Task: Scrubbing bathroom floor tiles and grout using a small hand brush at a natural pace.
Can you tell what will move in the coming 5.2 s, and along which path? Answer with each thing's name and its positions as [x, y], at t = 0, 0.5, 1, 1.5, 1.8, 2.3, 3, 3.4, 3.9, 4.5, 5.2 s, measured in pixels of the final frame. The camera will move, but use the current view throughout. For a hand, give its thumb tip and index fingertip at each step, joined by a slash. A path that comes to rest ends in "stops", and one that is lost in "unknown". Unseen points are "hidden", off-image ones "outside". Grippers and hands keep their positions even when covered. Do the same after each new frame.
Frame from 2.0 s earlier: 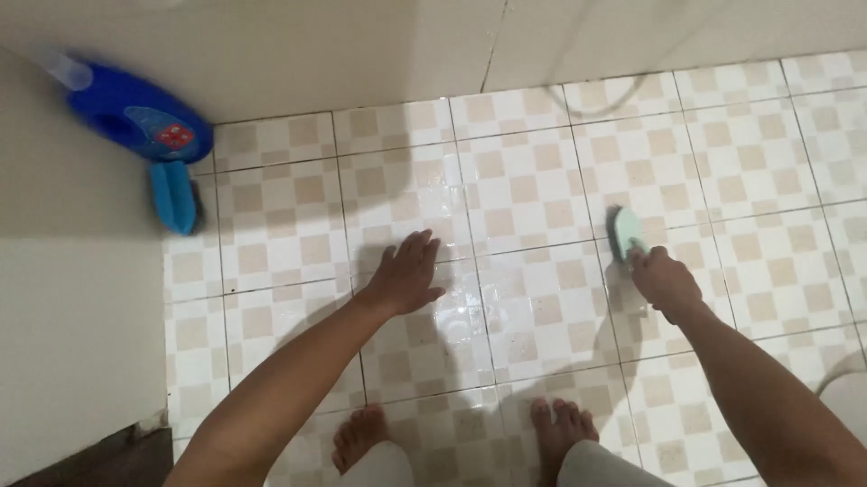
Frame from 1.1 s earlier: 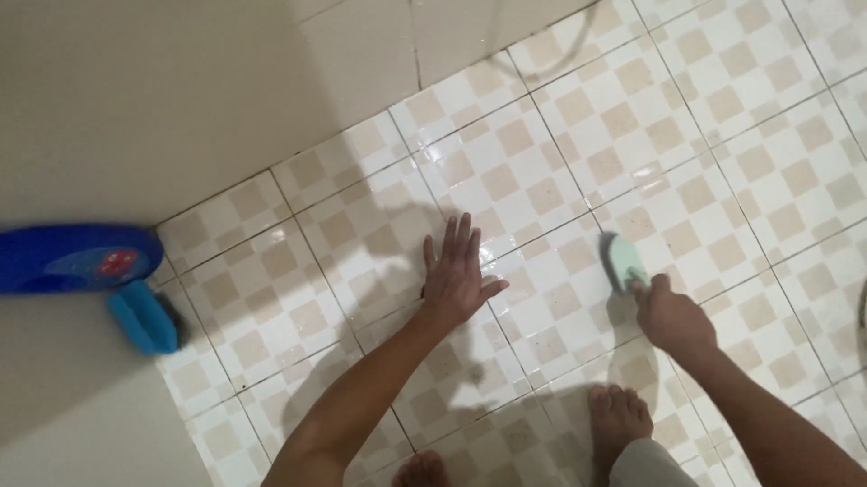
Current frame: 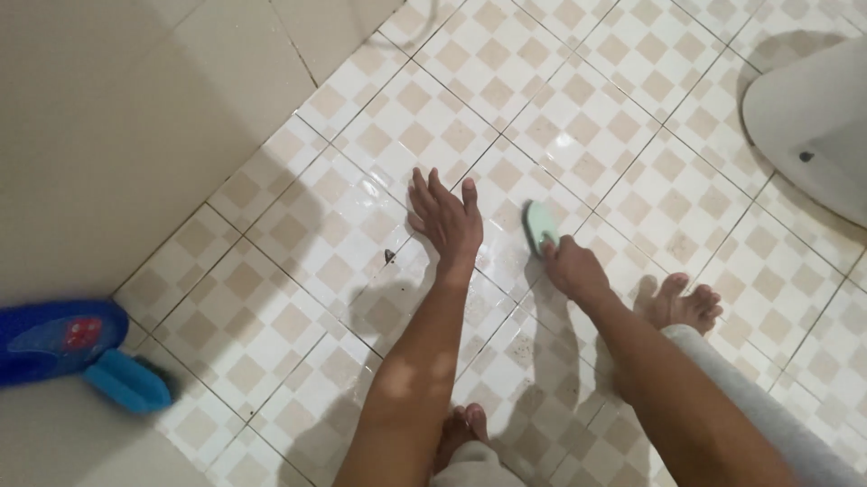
mint green scrub brush with black handle: [542, 231] [526, 259] [585, 214] [513, 147] [487, 159] [493, 227] [628, 254] [536, 304] [692, 311] [581, 265] [660, 294]
left hand: [468, 179]/[434, 172] [513, 240]/[479, 212] [489, 256]/[458, 228] [507, 263]/[478, 234] [484, 252]/[451, 232] [453, 280]/[431, 256] [462, 274]/[472, 220] [503, 296]/[521, 250] [473, 300]/[485, 254] [495, 313]/[505, 264] [499, 292]/[510, 251]
right hand: [546, 245]/[560, 251] [536, 273]/[544, 271] [594, 227]/[599, 232] [517, 157]/[530, 171] [492, 179]/[507, 188] [502, 239]/[518, 241] [640, 268]/[649, 273] [549, 322]/[558, 317] [715, 327]/[732, 324] [592, 273]/[597, 281] [675, 304]/[690, 309]

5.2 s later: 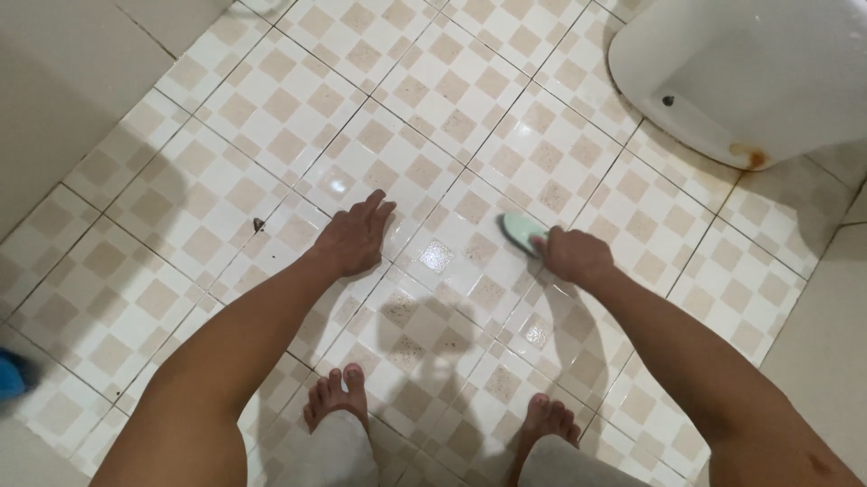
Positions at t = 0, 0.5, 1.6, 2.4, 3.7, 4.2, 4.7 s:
mint green scrub brush with black handle: [524, 235] [421, 293] [414, 264] [470, 306] [526, 301] [549, 308] [555, 266]
left hand: [375, 247]/[386, 206] [354, 244]/[366, 201] [350, 266]/[360, 229] [416, 279]/[438, 245] [453, 314]/[470, 278] [474, 330]/[493, 289] [464, 313]/[478, 270]
right hand: [532, 241]/[556, 248] [430, 299]/[448, 298] [428, 277]/[447, 278] [476, 322]/[493, 331] [529, 320]/[534, 321] [555, 331]/[563, 331] [560, 293]/[569, 290]

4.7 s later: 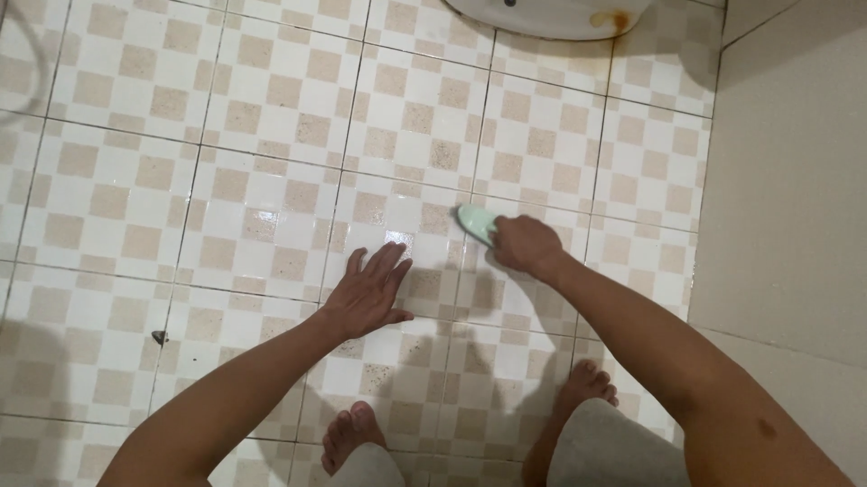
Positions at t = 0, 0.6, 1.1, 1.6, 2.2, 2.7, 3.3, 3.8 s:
mint green scrub brush with black handle: [478, 225] [529, 256] [486, 278] [534, 230] [532, 277] [524, 304] [606, 316] [633, 225]
left hand: [413, 315]/[408, 265] [424, 290]/[417, 241] [444, 292]/[439, 242] [449, 289]/[445, 235] [447, 297]/[446, 244] [456, 302]/[455, 248] [394, 291]/[384, 234] [479, 283]/[477, 231]
right hand: [494, 249]/[503, 240] [542, 280]/[546, 267] [498, 302]/[506, 299] [541, 250]/[548, 242] [549, 294]/[553, 288] [548, 330]/[552, 323] [639, 332]/[641, 325] [639, 242]/[645, 246]

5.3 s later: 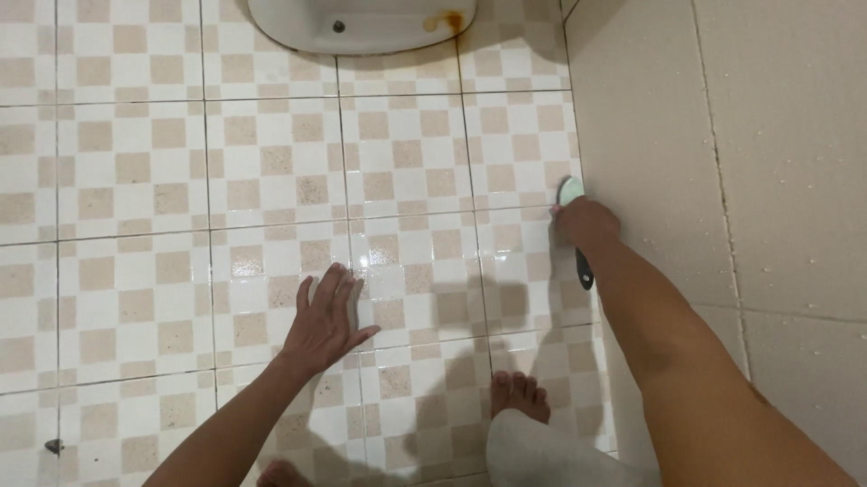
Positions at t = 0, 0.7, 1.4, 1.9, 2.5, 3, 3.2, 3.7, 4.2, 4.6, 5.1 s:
mint green scrub brush with black handle: [570, 196] [492, 288] [547, 277] [431, 270] [504, 315] [392, 317] [349, 331] [296, 360] [238, 360] [182, 379] [107, 418]
left hand: [377, 331]/[352, 282] [383, 333]/[363, 291] [395, 304]/[383, 258] [349, 323]/[337, 280] [386, 325]/[382, 284] [336, 346]/[320, 307] [305, 372]/[278, 335] [241, 411]/[204, 382] [147, 423]/[125, 394] [57, 440]/[17, 431] outside
right hand: [564, 226]/[580, 223] [505, 303]/[511, 295] [551, 290]/[561, 301] [440, 284]/[459, 285] [522, 331]/[535, 322] [412, 322]/[425, 308] [369, 336]/[384, 323] [316, 364]/[335, 348] [255, 364]/[280, 351] [207, 387]/[197, 362] [130, 421]/[123, 400]

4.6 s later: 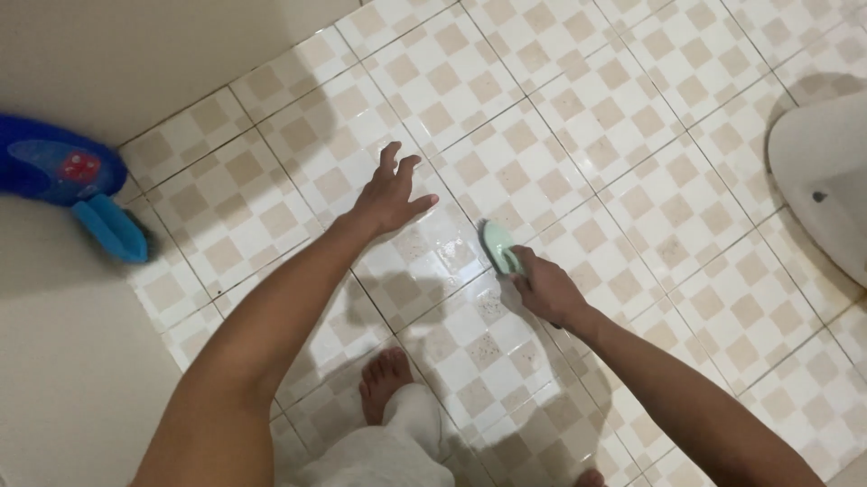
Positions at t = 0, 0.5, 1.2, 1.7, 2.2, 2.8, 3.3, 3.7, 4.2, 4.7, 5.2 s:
mint green scrub brush with black handle: [501, 250] [435, 211] [323, 166] [355, 169] [332, 136] [408, 49] [344, 50] [259, 97] [354, 21] [252, 130] [321, 49]
left hand: [434, 198]/[414, 163] [374, 215]/[353, 189] [300, 201]/[269, 190] [308, 199]/[277, 195] [334, 210]/[295, 200] [305, 179]/[271, 175] [312, 198]/[282, 191] [317, 207]/[285, 191] [319, 204]/[285, 194] [313, 238]/[275, 228] [315, 231]/[277, 221]
right hand: [514, 276]/[515, 252] [450, 231]/[449, 212] [344, 177]/[337, 159] [383, 172]/[363, 159] [362, 131]/[334, 118] [443, 82]/[420, 32] [373, 67]/[357, 44] [294, 112]/[269, 95] [384, 29]/[366, 10] [284, 154]/[259, 138] [355, 55]/[334, 38]

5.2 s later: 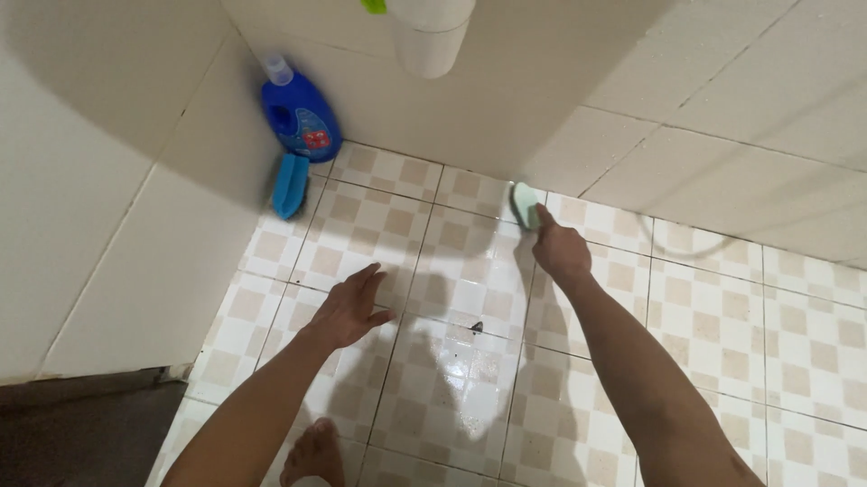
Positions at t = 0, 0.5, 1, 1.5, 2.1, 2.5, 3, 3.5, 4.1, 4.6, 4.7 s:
mint green scrub brush with black handle: [526, 207] [477, 211] [479, 217] [478, 197] [361, 174] [462, 178] [538, 237] [496, 282] [497, 301] [550, 270] [572, 261]
left hand: [397, 311]/[381, 274] [394, 312]/[377, 276] [390, 327]/[372, 285] [381, 304]/[361, 266] [364, 294]/[340, 261] [352, 292]/[327, 263] [419, 306]/[397, 267] [428, 337]/[422, 289] [423, 337]/[418, 291] [441, 344]/[443, 297] [430, 347]/[436, 301]
right hand: [545, 233]/[541, 207] [487, 233]/[488, 211] [497, 239]/[494, 213] [493, 214]/[494, 195] [371, 183]/[374, 169] [477, 187]/[477, 172] [552, 252]/[554, 233] [521, 302]/[514, 279] [515, 329]/[509, 302] [576, 295]/[574, 267] [596, 287]/[594, 262]

